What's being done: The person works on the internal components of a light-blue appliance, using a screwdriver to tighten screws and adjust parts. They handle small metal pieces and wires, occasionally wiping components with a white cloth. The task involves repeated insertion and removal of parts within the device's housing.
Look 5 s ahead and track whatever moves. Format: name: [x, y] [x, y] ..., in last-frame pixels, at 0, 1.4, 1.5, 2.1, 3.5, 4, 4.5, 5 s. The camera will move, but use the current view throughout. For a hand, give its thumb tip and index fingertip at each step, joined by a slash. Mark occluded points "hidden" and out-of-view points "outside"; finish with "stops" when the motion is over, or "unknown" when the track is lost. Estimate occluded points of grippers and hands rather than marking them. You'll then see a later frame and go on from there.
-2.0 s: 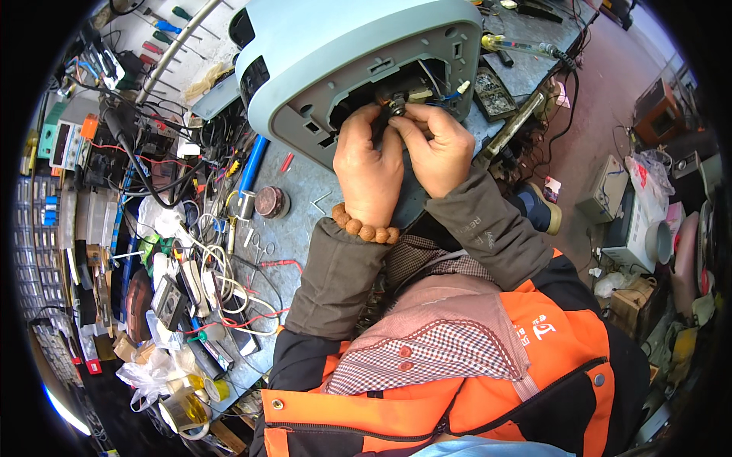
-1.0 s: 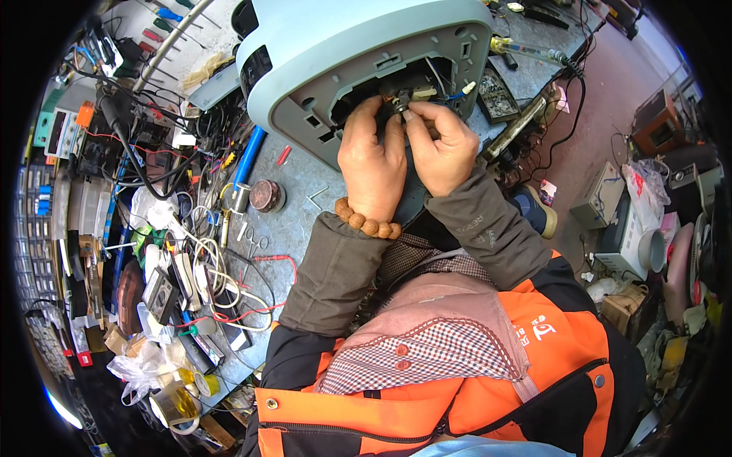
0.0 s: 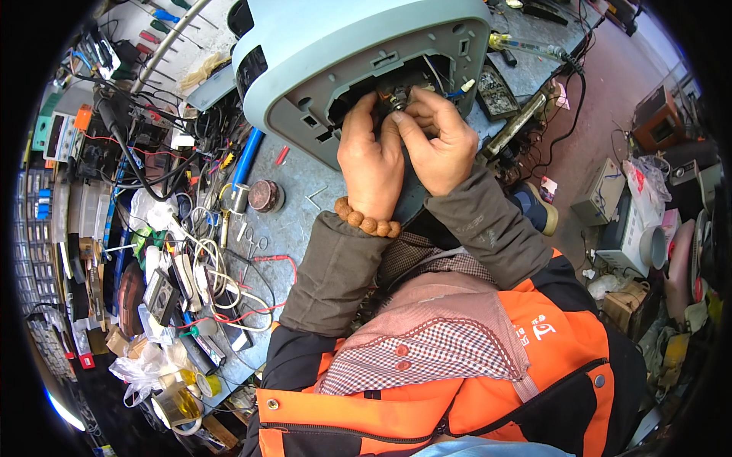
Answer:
long silver screw: [313, 202] [313, 202] [313, 202] [313, 202] [313, 202] [335, 189] [365, 173] [390, 103]
left hand: [389, 119]/[373, 97] [388, 119]/[369, 96] [388, 119]/[369, 95] [390, 119]/[375, 82] [390, 141]/[378, 128] [312, 199]/[307, 201] [361, 188]/[356, 195] [393, 121]/[387, 118]
right hand: [397, 115]/[406, 98] [411, 127]/[422, 97] [412, 126]/[424, 97] [419, 116]/[414, 99] [408, 96]/[420, 89] [397, 99]/[409, 92] [390, 105]/[406, 94] [392, 106]/[408, 92]

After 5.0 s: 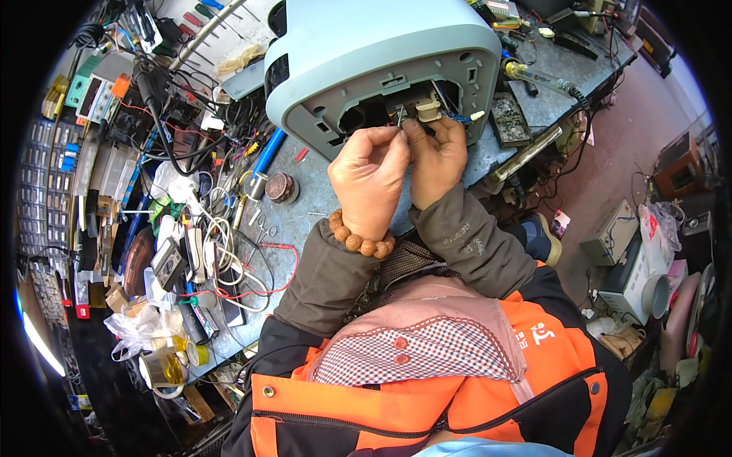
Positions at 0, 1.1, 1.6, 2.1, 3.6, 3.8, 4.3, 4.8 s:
left hand: [403, 137]/[398, 134] [406, 118]/[395, 119] [401, 132]/[387, 98] [410, 130]/[394, 97] [421, 129]/[395, 92] stops
right hand: [407, 123]/[425, 111] [412, 122]/[426, 113] [411, 123]/[424, 110] [427, 130]/[433, 116] [409, 120]/[417, 120] stops

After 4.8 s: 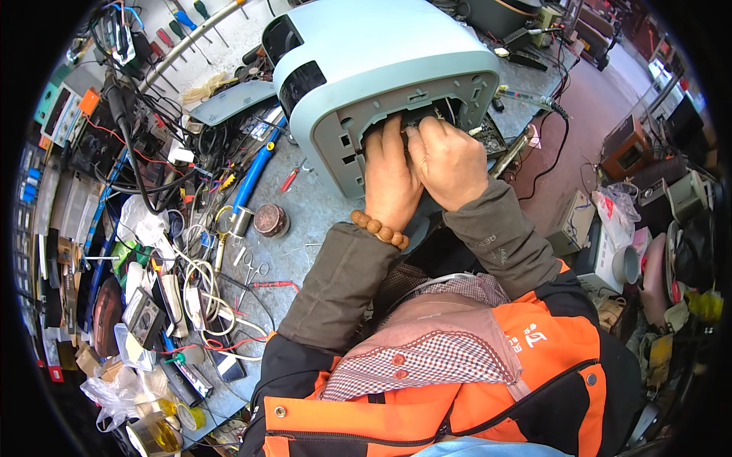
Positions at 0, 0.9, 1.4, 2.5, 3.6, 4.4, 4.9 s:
red-handled screwdriver: [294, 175] [294, 175] [294, 175] hidden [459, 178] [451, 168] [447, 169]
small motor with metal bracket: [412, 123] [411, 124] [425, 124] [433, 121] [418, 125] stops
left hand: [418, 146]/[395, 113] [420, 147]/[394, 114] [427, 149]/[413, 112] [422, 146]/[417, 105] [414, 146]/[405, 110] stops
right hand: [411, 135]/[424, 137] [411, 136]/[423, 135] [421, 143]/[431, 141] [280, 183]/[280, 176] [459, 198]/[478, 187] [452, 183]/[457, 164] [448, 185]/[453, 167]

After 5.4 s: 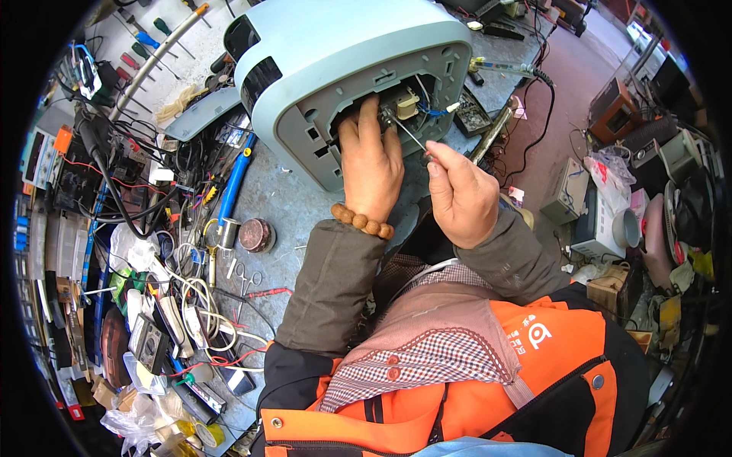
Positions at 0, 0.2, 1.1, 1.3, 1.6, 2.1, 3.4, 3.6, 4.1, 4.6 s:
red-handled screwdriver: [429, 153] [426, 156] [439, 151] [442, 148] [441, 146] [445, 144] [443, 146] [433, 150] [431, 150] [441, 145]
right hand: [429, 165]/[432, 141] [423, 169]/[433, 140] [430, 165]/[446, 154] [435, 166]/[451, 150] [435, 161]/[447, 152] [438, 157]/[449, 146] [433, 164]/[445, 158] [426, 162]/[438, 150] [423, 166]/[435, 153] [436, 153]/[447, 151]

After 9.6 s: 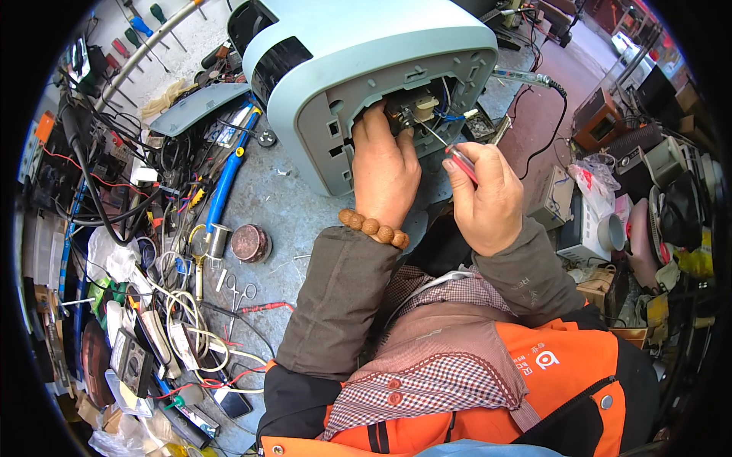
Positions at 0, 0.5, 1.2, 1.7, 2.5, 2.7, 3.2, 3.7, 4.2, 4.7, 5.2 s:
red-handled screwdriver: [450, 150] [448, 147] [449, 144] [449, 145] [443, 145] [449, 142] [489, 197] [461, 228] [454, 238] stops
long silver screw: [302, 256] [302, 256] [302, 256] [302, 256] [302, 256] [302, 256] [302, 256] [302, 256] [343, 200] [391, 141] [385, 147]
left hand: [403, 129]/[381, 100] [401, 130]/[379, 99] [402, 132]/[380, 102] [403, 134]/[381, 103] [397, 134]/[375, 101] [395, 131]/[374, 101] [398, 176]/[376, 147] [278, 272]/[271, 260] [335, 246]/[327, 248] [391, 150]/[399, 156] [383, 158]/[391, 163]
right hand: [443, 164]/[460, 148] [447, 163]/[462, 153] [444, 160]/[460, 150] [445, 156]/[463, 145] [442, 150]/[458, 152] [456, 140]/[459, 161] [495, 198]/[485, 203] [469, 226]/[465, 232] [459, 237]/[457, 244] [468, 232]/[466, 237] [462, 235]/[461, 239]

